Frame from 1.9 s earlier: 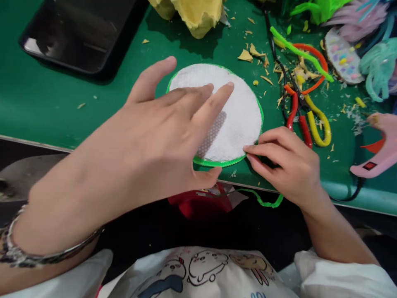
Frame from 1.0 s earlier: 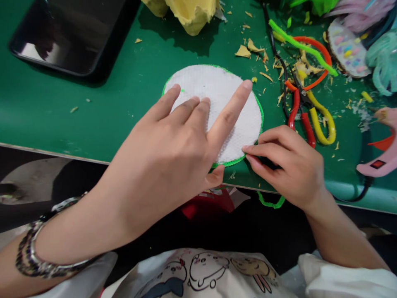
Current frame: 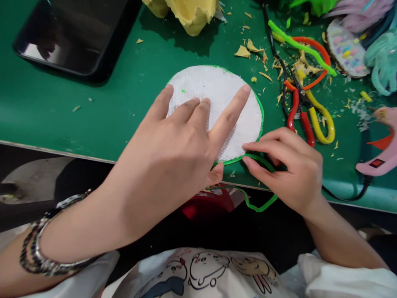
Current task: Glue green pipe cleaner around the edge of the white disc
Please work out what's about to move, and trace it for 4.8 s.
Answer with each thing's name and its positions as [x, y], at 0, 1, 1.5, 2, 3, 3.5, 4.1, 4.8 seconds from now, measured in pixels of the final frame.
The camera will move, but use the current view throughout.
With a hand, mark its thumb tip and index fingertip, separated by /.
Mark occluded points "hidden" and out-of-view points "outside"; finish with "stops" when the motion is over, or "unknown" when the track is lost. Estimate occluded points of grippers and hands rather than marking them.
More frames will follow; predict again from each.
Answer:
long green pipe cleaner: [241, 158] [243, 156] [243, 153] [243, 153] [232, 148] [229, 149] stops
white disc: [215, 112] [215, 112] [215, 112] [221, 115] [228, 104] stops
right hand: [246, 155]/[241, 149] [249, 155]/[253, 153] [286, 129]/[277, 127] [269, 124]/[254, 109] [268, 128]/[256, 122] [270, 125]/[253, 118] stops

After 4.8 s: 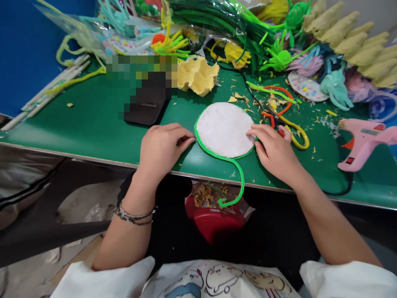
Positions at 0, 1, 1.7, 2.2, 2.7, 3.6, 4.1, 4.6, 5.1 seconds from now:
pink hot glue gun: [366, 137] [366, 137] [366, 137] outside [371, 142] [288, 169] stops
left hand: [192, 137]/[191, 139] [213, 139]/[214, 141] [211, 153]/[217, 137] [218, 160]/[221, 143] [198, 138]/[203, 143] [218, 152]/[223, 149] [226, 157]/[229, 149] stops
right hand: [258, 141]/[245, 136] [263, 139]/[245, 136] [352, 173]/[373, 164] [366, 149]/[371, 142] unknown

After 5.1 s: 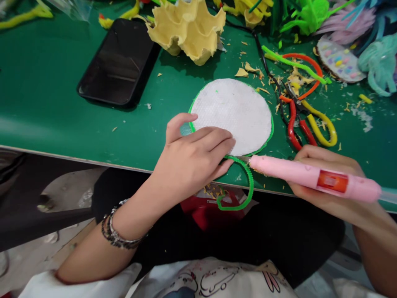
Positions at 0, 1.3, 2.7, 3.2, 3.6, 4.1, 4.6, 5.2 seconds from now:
pink hot glue gun: [316, 178] [328, 175] [335, 171] [337, 168] [339, 166] [341, 164] stops
right hand: [286, 178]/[297, 182] [292, 177]/[308, 184] [298, 174]/[320, 185] unknown

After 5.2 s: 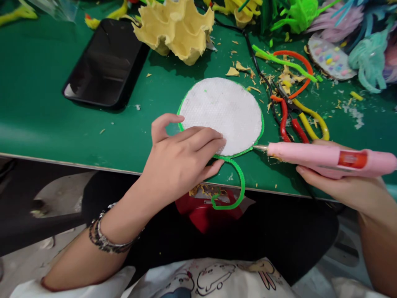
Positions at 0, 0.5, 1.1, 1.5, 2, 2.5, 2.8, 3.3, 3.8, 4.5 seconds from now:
pink hot glue gun: [332, 159] [334, 156] [335, 153] [334, 151] [335, 150] [335, 145] [335, 143] [335, 142] [334, 139] [332, 134]
right hand: [295, 168]/[311, 168] [297, 166]/[304, 158] [298, 164]/[302, 159] [300, 162]/[309, 159] [297, 161]/[305, 159] unknown

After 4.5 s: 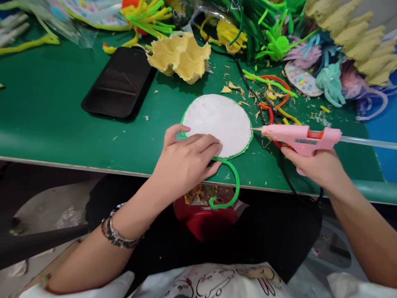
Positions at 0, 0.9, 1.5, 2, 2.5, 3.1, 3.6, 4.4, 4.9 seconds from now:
pink hot glue gun: [304, 138] [302, 136] [308, 150] [371, 134] [366, 137] [372, 145] [368, 142] stops
long green pipe cleaner: [228, 163] [228, 163] [228, 163] [228, 163] [228, 163] [228, 163] [228, 163] [237, 165] [238, 164]
right hand: [279, 149]/[287, 149] [280, 147]/[288, 152] [284, 157]/[289, 154] [344, 141]/[358, 144] [356, 138]/[353, 145] [352, 152]/[355, 157] [283, 185]/[285, 182] [255, 172]/[246, 172] [251, 165]/[248, 166]

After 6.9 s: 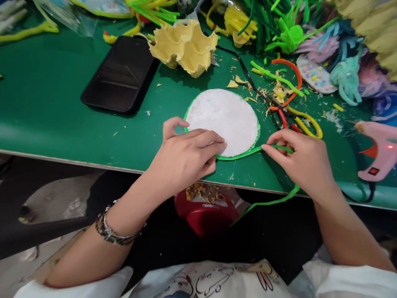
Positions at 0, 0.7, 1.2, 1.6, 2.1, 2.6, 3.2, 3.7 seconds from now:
long green pipe cleaner: [248, 153] [250, 152] [250, 152] [250, 151] [251, 151] [250, 151] [254, 146] [254, 145]
left hand: [213, 149]/[225, 152] [210, 149]/[224, 151] [212, 148]/[224, 150] [211, 148]/[224, 150] [211, 149]/[224, 151] [219, 155]/[225, 151] [236, 148]/[225, 153] [234, 148]/[224, 154]
right hand: [261, 145]/[268, 147] [273, 142]/[268, 141] [266, 138]/[271, 137] [265, 136]/[271, 136] [274, 133]/[270, 133] [269, 129]/[270, 132] stops

